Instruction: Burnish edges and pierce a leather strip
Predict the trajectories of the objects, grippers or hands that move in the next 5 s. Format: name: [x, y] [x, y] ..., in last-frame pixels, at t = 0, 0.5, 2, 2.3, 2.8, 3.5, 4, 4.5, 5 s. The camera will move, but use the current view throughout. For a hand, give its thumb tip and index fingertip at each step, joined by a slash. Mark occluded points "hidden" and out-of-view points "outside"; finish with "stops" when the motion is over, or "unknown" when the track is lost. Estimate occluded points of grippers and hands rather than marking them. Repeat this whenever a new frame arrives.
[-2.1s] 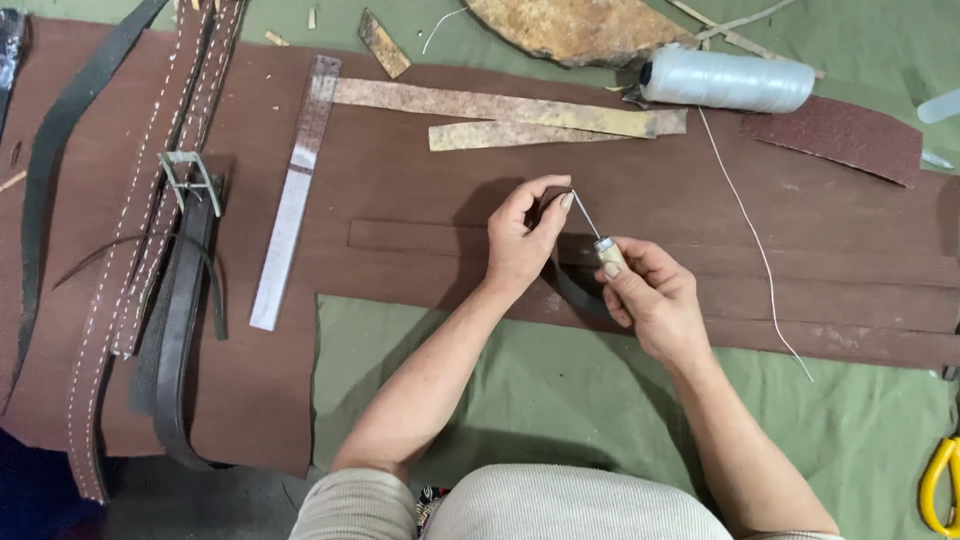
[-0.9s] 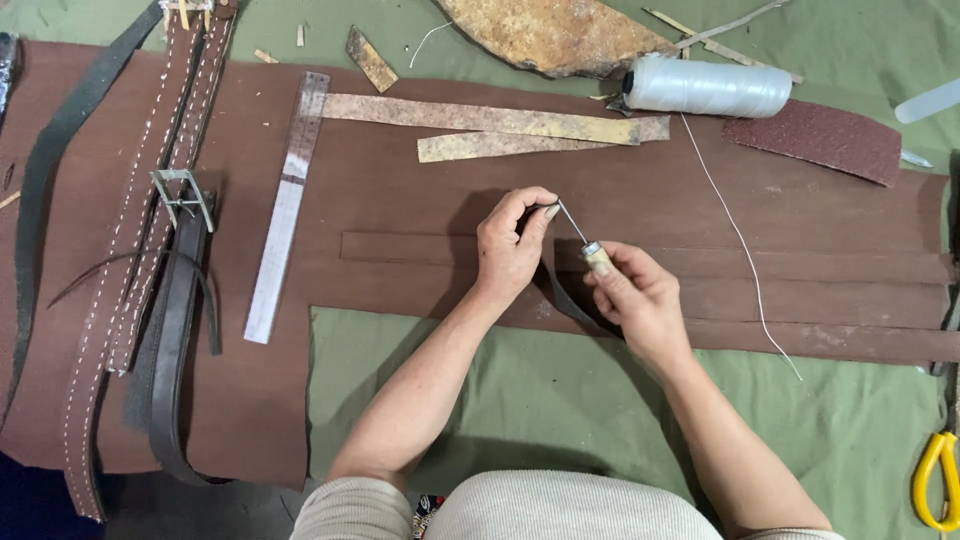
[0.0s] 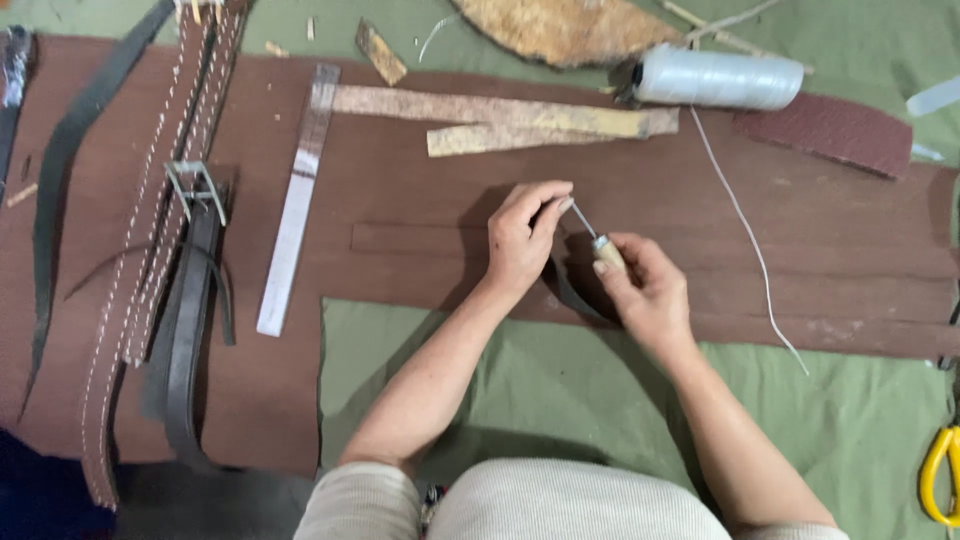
left hand: [563, 197]/[568, 182] [566, 203]/[569, 197] [563, 201]/[562, 189] [566, 206]/[565, 195] [564, 201]/[560, 191] [566, 208]/[567, 201] [568, 209]/[562, 201] [570, 199]/[565, 185] [566, 202]/[566, 195]
right hand: [600, 265]/[608, 239] [622, 260]/[608, 254] [604, 271]/[603, 241] [597, 271]/[613, 239] [620, 258]/[605, 239] [613, 267]/[622, 243] [603, 271]/[619, 243] stops

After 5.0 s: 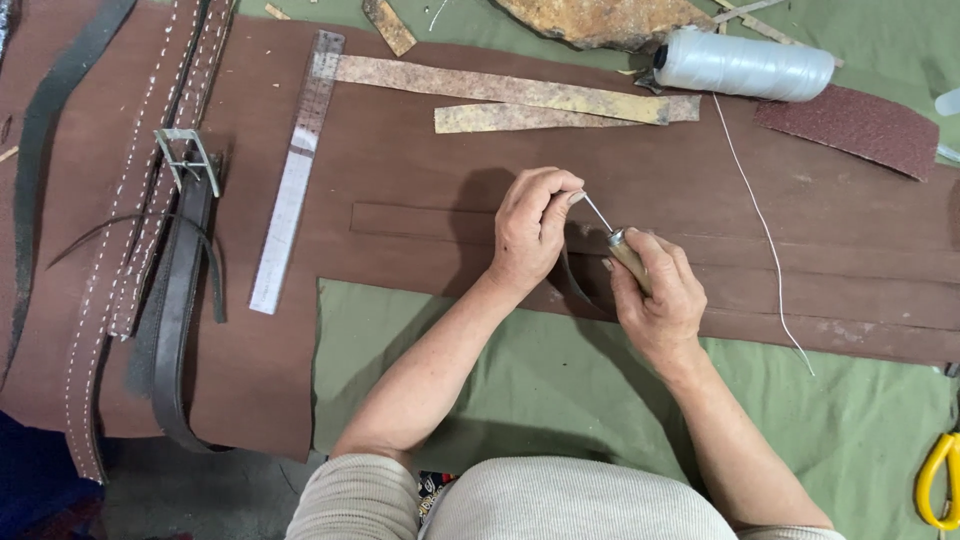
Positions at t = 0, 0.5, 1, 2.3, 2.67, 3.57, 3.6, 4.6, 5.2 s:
long dark brown leather strip: [573, 285] [570, 289] [573, 292] [596, 270] [596, 278] [588, 290] stops
right hand: [611, 259]/[627, 236] [635, 251]/[612, 254] [617, 265]/[631, 240] [614, 262]/[641, 245] [648, 254]/[625, 258] [627, 268]/[617, 261] [625, 269]/[619, 262] [628, 266]/[625, 255] [628, 270]/[632, 246]

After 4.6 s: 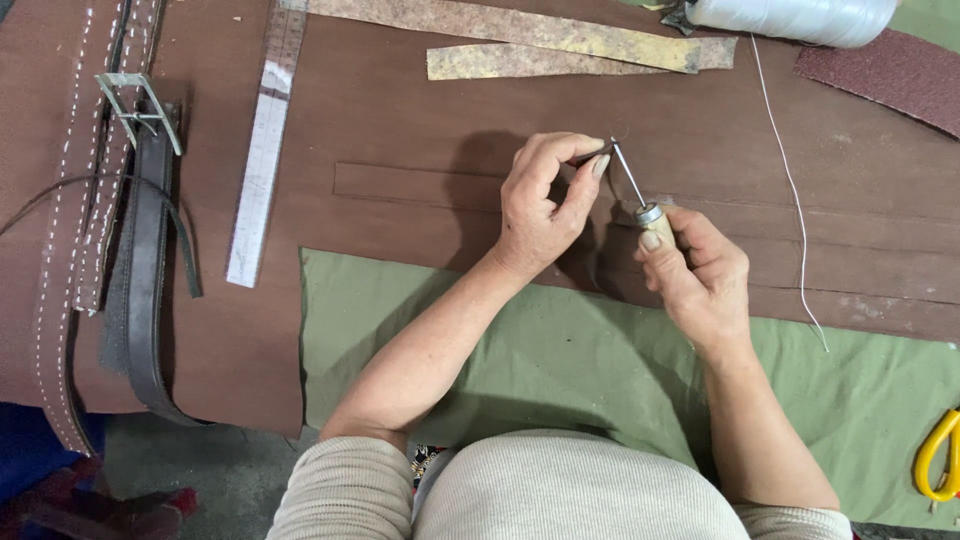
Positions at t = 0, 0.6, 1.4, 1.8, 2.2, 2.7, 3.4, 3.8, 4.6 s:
wooden-handled awl: [650, 218] [648, 215] [647, 219] [648, 217] [650, 214] [654, 223] [638, 217] [637, 222] [631, 224]
long dark brown leather strip: [603, 258] [598, 257] [584, 260] [583, 261] [581, 255] [585, 263] [584, 250] [583, 262] [582, 253]
left hand: [602, 159]/[598, 143] [603, 155]/[597, 143] [599, 160]/[594, 142] [601, 161]/[599, 150] [597, 162]/[595, 154] [599, 167]/[600, 164] [589, 156]/[598, 154] [595, 162]/[602, 160] [597, 167]/[596, 162]
right hand: [645, 235]/[641, 222] [644, 240]/[650, 213] [664, 235]/[653, 213] [644, 243]/[655, 208] [641, 229]/[664, 204] [672, 240]/[659, 216] [632, 233]/[652, 206] [657, 237]/[642, 219] [647, 240]/[631, 217]

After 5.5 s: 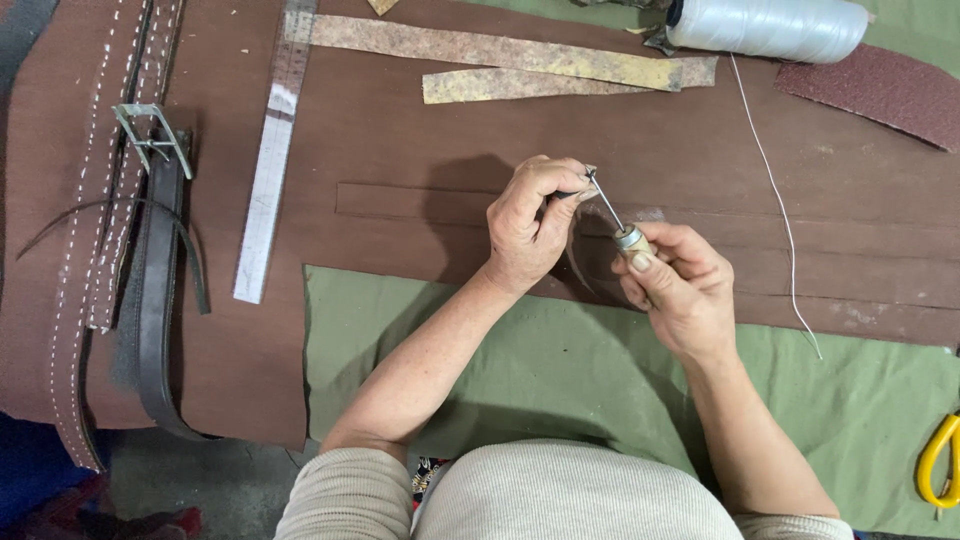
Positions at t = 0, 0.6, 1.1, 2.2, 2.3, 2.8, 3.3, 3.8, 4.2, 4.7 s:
left hand: [591, 184]/[588, 179] [581, 173]/[583, 170] [596, 177]/[584, 154] [594, 175]/[590, 161] [594, 177]/[591, 162] [597, 180]/[591, 167] [590, 172]/[583, 161] [587, 173]/[583, 169] [590, 171]/[577, 155] [587, 173]/[583, 164]
right hand: [634, 256]/[634, 226] [626, 245]/[639, 224] [640, 240]/[621, 226] [662, 246]/[633, 234] [654, 245]/[639, 227] [645, 247]/[638, 229] [645, 247]/[639, 226] [632, 248]/[644, 220] [651, 244]/[637, 220] [630, 252]/[644, 222]

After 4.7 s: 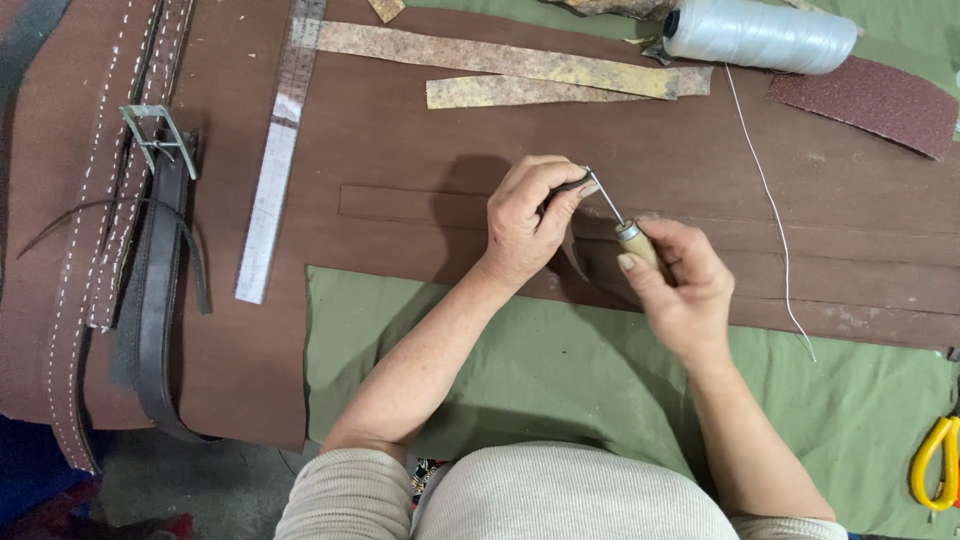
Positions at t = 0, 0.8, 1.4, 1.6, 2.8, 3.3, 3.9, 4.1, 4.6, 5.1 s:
wooden-handled awl: [629, 233] [623, 231] [631, 218] [617, 226] [632, 234] [627, 228] [643, 241] [641, 238] [658, 260] [643, 257]
long dark brown leather strip: [578, 266] [581, 275] [576, 250] [572, 271] [573, 273] [560, 270] [566, 271] [561, 265] [570, 285] [555, 271]
left hand: [586, 181]/[582, 172] [582, 177]/[576, 168] [594, 177]/[555, 132] [588, 172]/[582, 152] [585, 177]/[585, 170] [580, 173]/[590, 158] [592, 194]/[598, 177] [590, 190]/[597, 178] [603, 220]/[602, 227] [590, 219]/[592, 213]
right hand: [628, 259]/[641, 229] [623, 249]/[633, 228] [627, 239]/[632, 212] [618, 247]/[618, 218] [655, 236]/[634, 221] [616, 248]/[638, 218] [660, 257]/[652, 228] [639, 260]/[651, 225] [671, 276]/[658, 247] [647, 277]/[648, 248]

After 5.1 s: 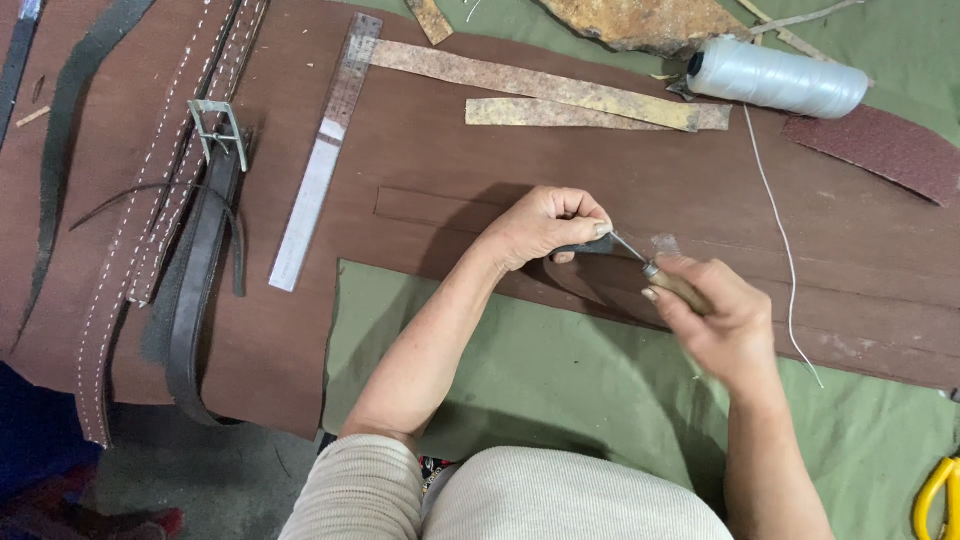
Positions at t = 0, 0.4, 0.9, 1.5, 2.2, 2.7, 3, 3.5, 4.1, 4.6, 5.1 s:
wooden-handled awl: [655, 273] [659, 244] [657, 242] [643, 259] [640, 248] [641, 252] [637, 253] [640, 254] [648, 248] stops
long dark brown leather strip: [570, 279] [585, 268] [588, 284] [587, 294] [586, 284] [584, 287] [585, 288] [586, 286] [587, 283] [588, 287] [581, 281]
left hand: [607, 232]/[609, 227] [631, 241]/[609, 179] [639, 227]/[603, 172] [645, 239]/[617, 177] [610, 193]/[611, 174] [607, 195]/[610, 185] [607, 197]/[611, 190] [613, 196]/[617, 193] [618, 197]/[615, 184] [616, 197]/[611, 182] [618, 199]/[607, 187]
right hand: [658, 292]/[660, 264] [656, 265]/[669, 235] [635, 266]/[669, 231] [634, 266]/[649, 237] [648, 270]/[652, 237] [635, 270]/[650, 246] [653, 267]/[639, 248] [657, 267]/[644, 241] [641, 265]/[661, 239] [662, 265]/[653, 237] [643, 273]/[661, 241]

